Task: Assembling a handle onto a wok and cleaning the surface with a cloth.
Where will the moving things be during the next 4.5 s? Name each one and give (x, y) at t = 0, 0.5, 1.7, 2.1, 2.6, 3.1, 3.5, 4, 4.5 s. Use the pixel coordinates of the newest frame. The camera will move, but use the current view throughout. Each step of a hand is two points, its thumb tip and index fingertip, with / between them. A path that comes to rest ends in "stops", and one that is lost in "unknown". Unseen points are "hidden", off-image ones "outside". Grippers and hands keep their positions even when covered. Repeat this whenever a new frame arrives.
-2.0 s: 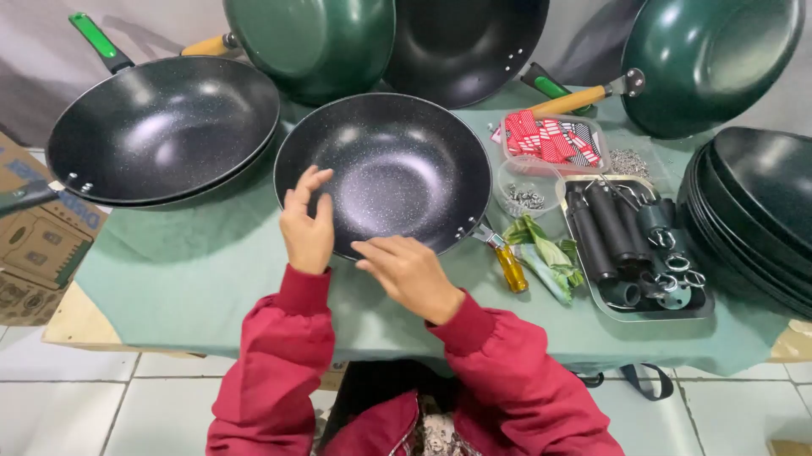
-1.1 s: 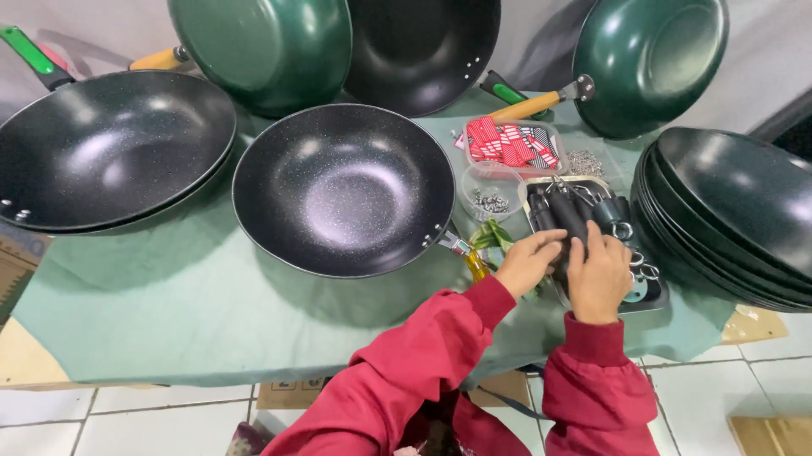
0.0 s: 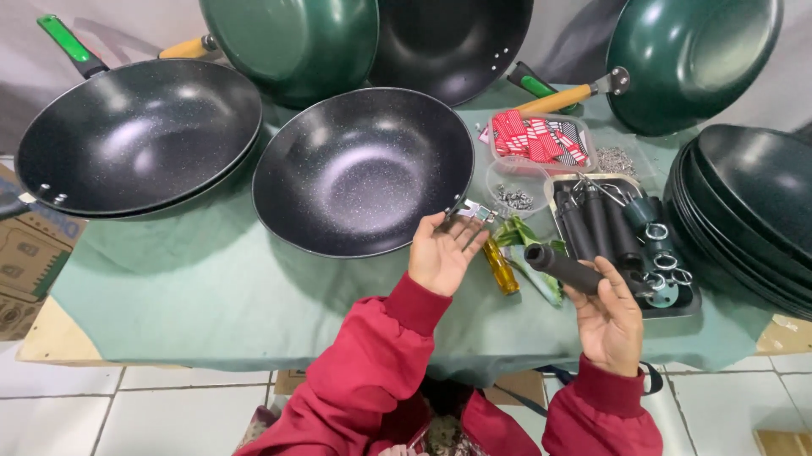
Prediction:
black cylindrical handle grip: (571, 271) (549, 211) (545, 199) (547, 201) (545, 203) (545, 202) (548, 198) (539, 203) (534, 200)
left hand: (444, 215)/(461, 217) (436, 196)/(457, 195) (444, 201)/(461, 199) stops
right hand: (604, 283)/(598, 262) (612, 226)/(608, 212) (620, 186)/(610, 185) (622, 181)/(611, 183) (620, 182)/(613, 185) (623, 182)/(612, 184) (586, 210)/(620, 176) (585, 198)/(572, 192) (581, 196)/(566, 189)

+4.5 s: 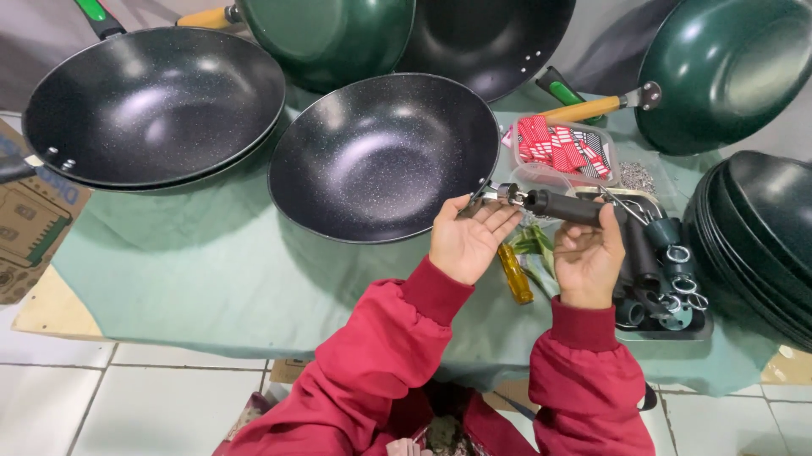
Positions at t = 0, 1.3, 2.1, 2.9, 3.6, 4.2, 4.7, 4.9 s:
black cylindrical handle grip: (572, 209) (575, 209) (574, 210) (570, 211) (568, 213) (566, 216) (563, 221) (560, 221)
dark teal end cap with ring bolt: (665, 234) (665, 234) (681, 232) (699, 255) (657, 240) (639, 235) (637, 242) (635, 244)
left hand: (468, 198)/(487, 198) (471, 197)/(502, 191) (471, 198)/(499, 192) (468, 199)/(498, 193) (469, 201)/(493, 193) (530, 203)/(535, 194) (567, 206)/(579, 200) (569, 211)/(570, 208)
right hand: (611, 208)/(595, 199) (565, 220)/(593, 190) (681, 234)/(702, 205) (699, 279)/(705, 230) (637, 253)/(631, 210) (613, 240)/(610, 210) (609, 254)/(623, 187) (607, 262)/(615, 209)

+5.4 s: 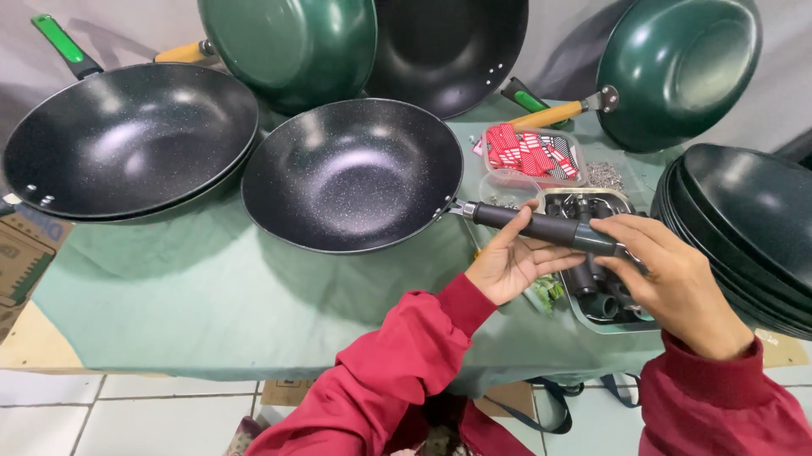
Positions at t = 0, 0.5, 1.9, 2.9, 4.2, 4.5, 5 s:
dark teal end cap with ring bolt: (596, 239) (598, 242) (596, 241) (593, 238) (592, 232) (592, 224) (589, 224)
left hand: (530, 210)/(539, 205) (531, 214)/(533, 219) (529, 213)/(536, 214) (538, 212)/(550, 197) (534, 210)/(542, 197) (532, 204)/(542, 189) (528, 204)/(537, 191)
right hand: (602, 260)/(597, 225) (639, 264)/(627, 240) (630, 261)/(628, 239) (626, 229)/(604, 214) (633, 221)/(620, 256) (628, 232)/(644, 208) (622, 225)/(622, 247)

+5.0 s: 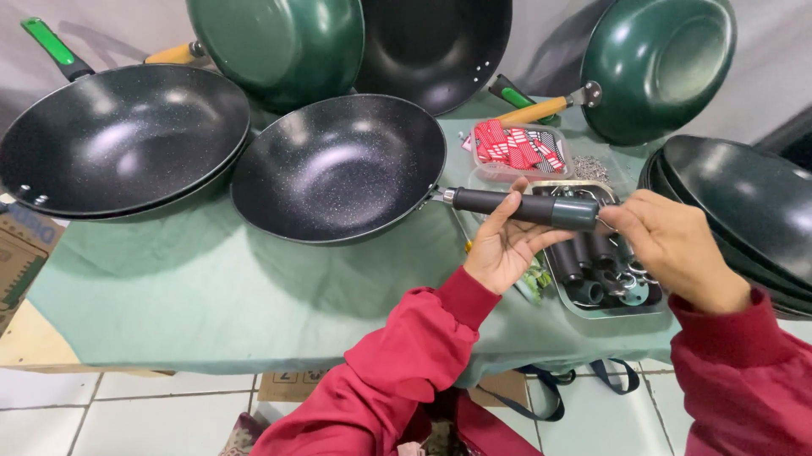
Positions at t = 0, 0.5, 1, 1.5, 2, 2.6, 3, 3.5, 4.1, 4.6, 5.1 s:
black cylindrical handle grip: (504, 205) (506, 206) (506, 209) (506, 206) (510, 212) (509, 220) (503, 235) stops
dark teal end cap with ring bolt: (576, 214) (578, 214) (578, 219) (579, 217) (580, 224) (574, 234) (561, 252) stops
left hand: (516, 196)/(525, 183) (519, 197)/(529, 184) (520, 200)/(528, 188) (519, 198)/(528, 187) (525, 204)/(533, 194) (525, 212)/(526, 215) (518, 227)/(515, 226) stops
right hand: (608, 213)/(609, 235) (589, 232)/(621, 211) (620, 202)/(631, 190) (615, 207)/(605, 240) (610, 234)/(609, 234) (601, 226)/(601, 238) (580, 279)/(581, 245) (588, 247)/(574, 251) (580, 242)/(580, 270) (581, 255)/(576, 256) (578, 256)/(574, 254)

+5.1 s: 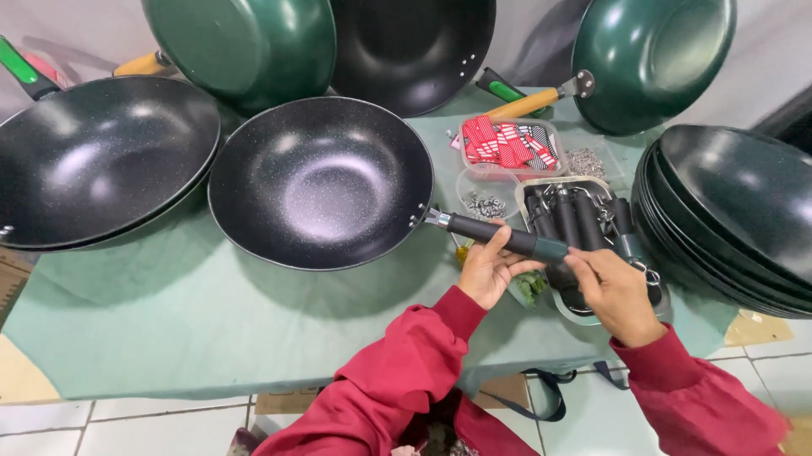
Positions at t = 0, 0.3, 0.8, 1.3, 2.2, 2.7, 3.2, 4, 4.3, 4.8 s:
left hand: (507, 229)/(504, 221) (510, 230)/(508, 222) (508, 227)/(509, 220) (544, 250)/(546, 224) (551, 255)/(550, 229) (548, 258)/(548, 226) (550, 255)/(549, 224) stops
right hand: (569, 257)/(566, 254) (577, 248)/(575, 268) (569, 260)/(568, 239) (571, 261)/(574, 233) (581, 263)/(587, 229) (579, 246)/(576, 240) (573, 259)/(575, 236) (581, 258)/(587, 238) (582, 257)/(581, 245) (580, 237)/(581, 262)

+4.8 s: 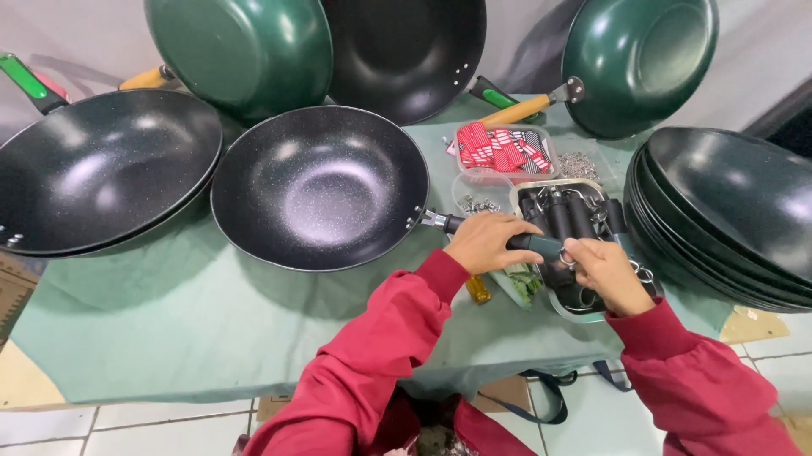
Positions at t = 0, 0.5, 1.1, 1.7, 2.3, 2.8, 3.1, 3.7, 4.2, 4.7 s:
right hand: (566, 239)/(568, 264) (564, 262)/(565, 242) (566, 232)/(569, 260) (566, 244)/(571, 265) (568, 263)/(564, 241) (561, 241)/(561, 263) (565, 261)/(568, 238) (567, 245)/(569, 266) (567, 265)/(564, 240) (564, 244)/(572, 266)

